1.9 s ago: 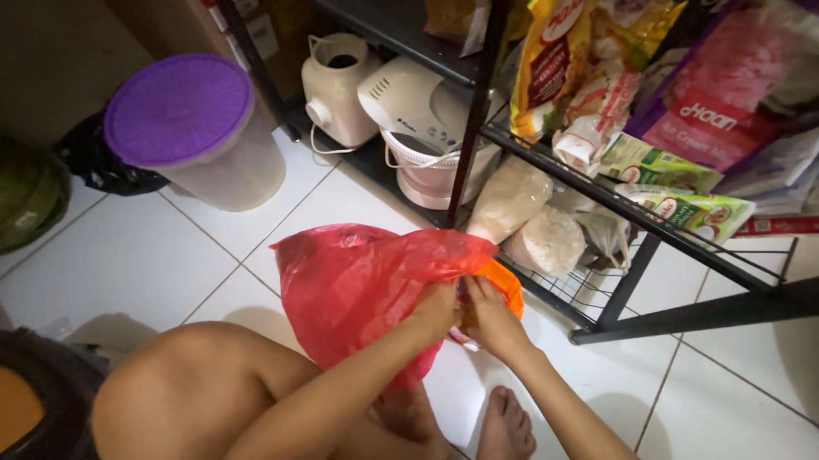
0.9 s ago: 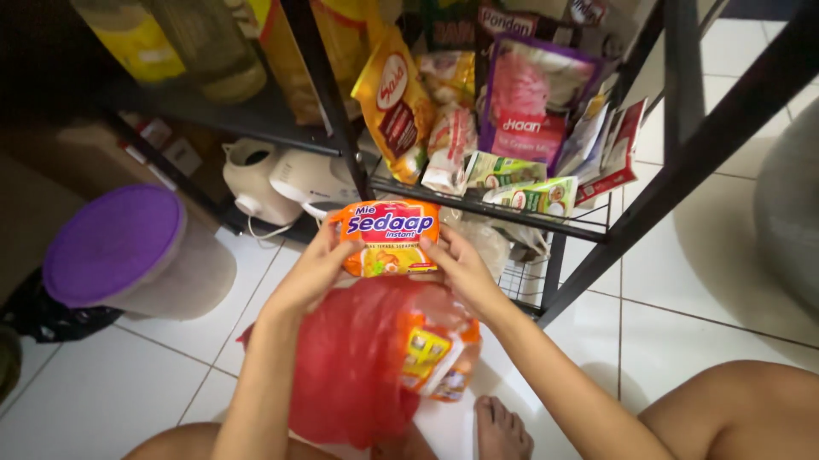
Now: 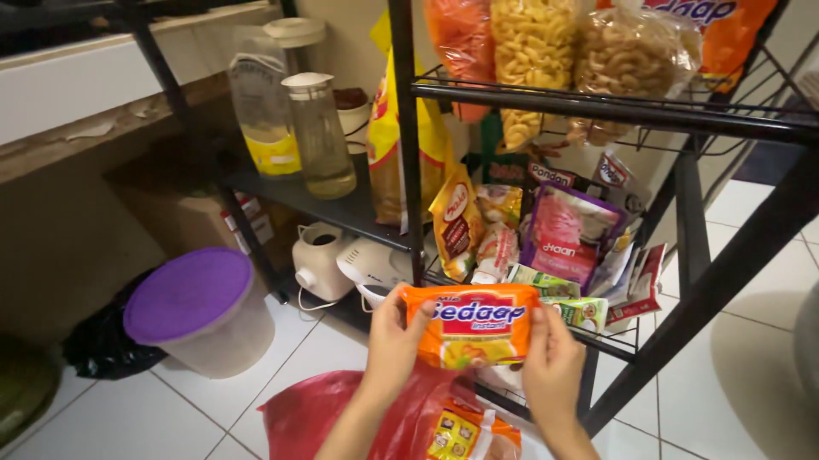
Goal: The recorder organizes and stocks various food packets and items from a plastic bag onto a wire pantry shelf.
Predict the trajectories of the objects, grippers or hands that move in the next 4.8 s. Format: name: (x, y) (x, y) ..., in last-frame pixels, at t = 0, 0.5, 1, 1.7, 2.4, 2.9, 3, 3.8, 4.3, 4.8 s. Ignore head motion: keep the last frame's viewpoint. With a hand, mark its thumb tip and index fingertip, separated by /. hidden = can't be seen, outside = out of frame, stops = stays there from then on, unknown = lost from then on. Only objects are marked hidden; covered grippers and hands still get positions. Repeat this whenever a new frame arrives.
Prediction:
orange Mie Sedaap noodle packet: (471, 326) (483, 327) (486, 320) (479, 321) (490, 330) (468, 336) (465, 331) outside outside outside
left hand: (431, 300)/(429, 294) (422, 303)/(432, 304) (405, 287)/(404, 299) (389, 296)/(384, 291) (410, 297)/(403, 302) (378, 285)/(377, 285) (376, 284)/(371, 280) (706, 45)/(719, 17) outside outside
right hand: (535, 313)/(523, 316) (549, 296)/(540, 305) (561, 295)/(541, 288) (557, 314)/(553, 308) (571, 317)/(564, 313) (555, 338)/(549, 325) (549, 331)/(545, 323) outside/(795, 181) outside outside

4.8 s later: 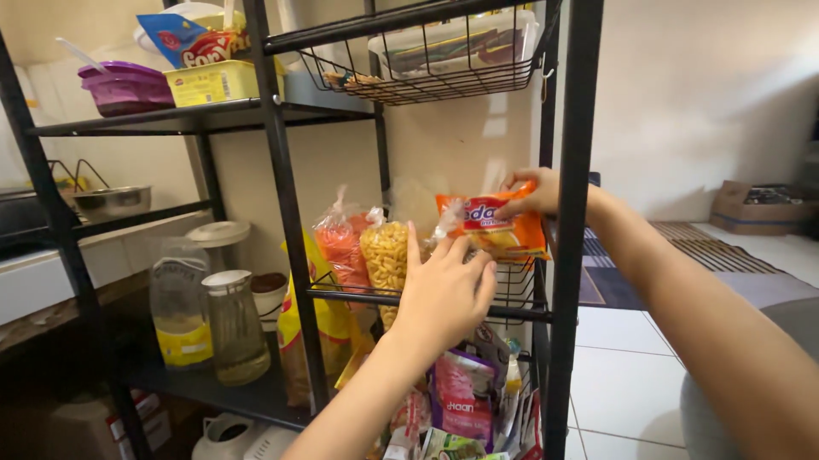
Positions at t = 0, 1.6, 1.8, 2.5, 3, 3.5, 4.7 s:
orange Mie Sedaap noodle packet: (493, 224) (478, 263) (478, 263) hidden hidden hidden hidden
left hand: (491, 268)/(483, 260) (376, 388)/(383, 360) outside outside outside outside outside

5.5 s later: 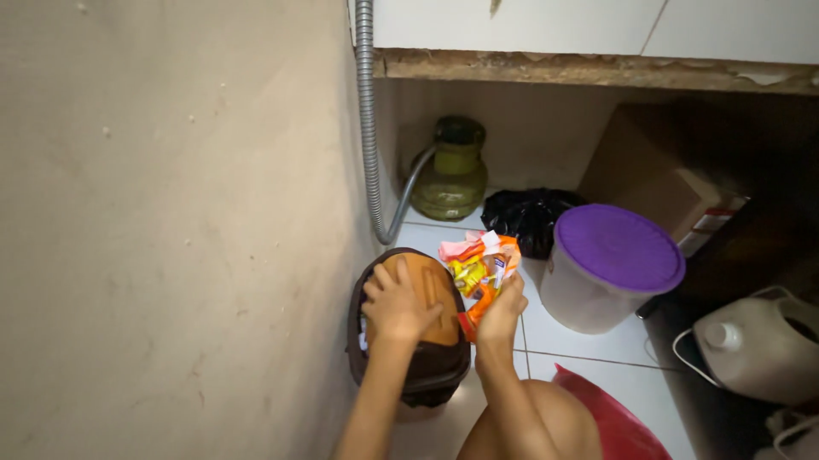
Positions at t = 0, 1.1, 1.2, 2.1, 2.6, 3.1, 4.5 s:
red plastic bag: (614, 422) (614, 422) (614, 422) (614, 422) (614, 422) outside outside
orange noodle multipack wrapper: (480, 271) (383, 344) (385, 352) hidden hidden hidden hidden
orange and brown trash bin lid: (416, 313) (419, 239) (417, 245) (419, 286) (425, 307) (426, 317) (500, 336)
left hand: (439, 308)/(396, 261) (417, 238)/(370, 184) (417, 246)/(374, 192) (429, 278)/(393, 237) (438, 293)/(399, 253) (452, 289)/(401, 252) (772, 449)/(774, 433)
right hand: (514, 275)/(503, 268) (389, 335)/(393, 296) (390, 335)/(393, 295) (395, 356)/(402, 317) (405, 446)/(408, 402) outside outside

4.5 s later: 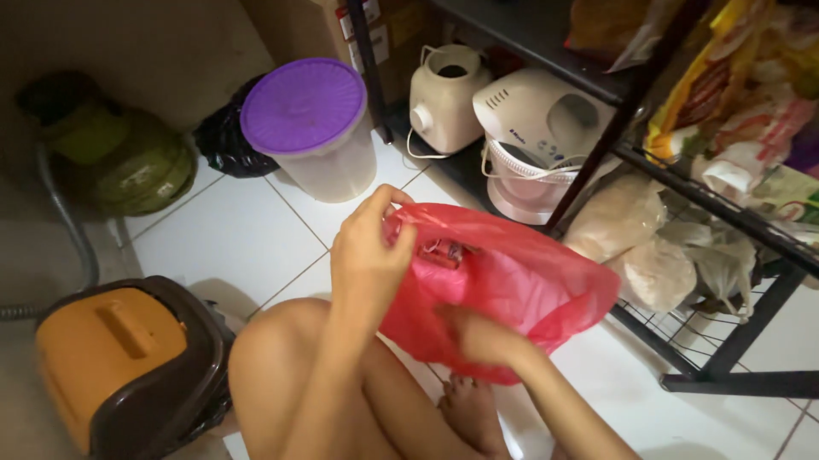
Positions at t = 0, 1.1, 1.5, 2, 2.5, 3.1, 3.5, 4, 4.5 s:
red plastic bag: (493, 291) (452, 307) (488, 307) (488, 307) hidden hidden hidden hidden hidden
red King's Fisher sardine can: (442, 252) (515, 256) (551, 258) outside hidden hidden hidden hidden hidden
left hand: (406, 224)/(403, 207) (427, 270)/(422, 265) (535, 314)/(533, 267) (737, 275)/outside outside unknown
right hand: (447, 332)/(435, 315) (456, 300)/(439, 278) (565, 288)/(527, 224) outside outside unknown

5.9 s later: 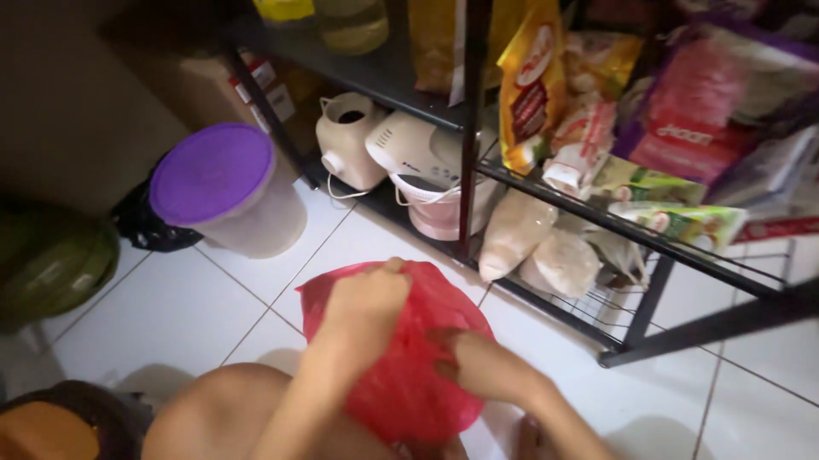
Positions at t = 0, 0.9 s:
red plastic bag: (403, 351) (394, 326)
left hand: (374, 309)/(394, 293) (349, 312)/(349, 324)
right hand: (438, 364)/(423, 342) (310, 389)/(292, 372)

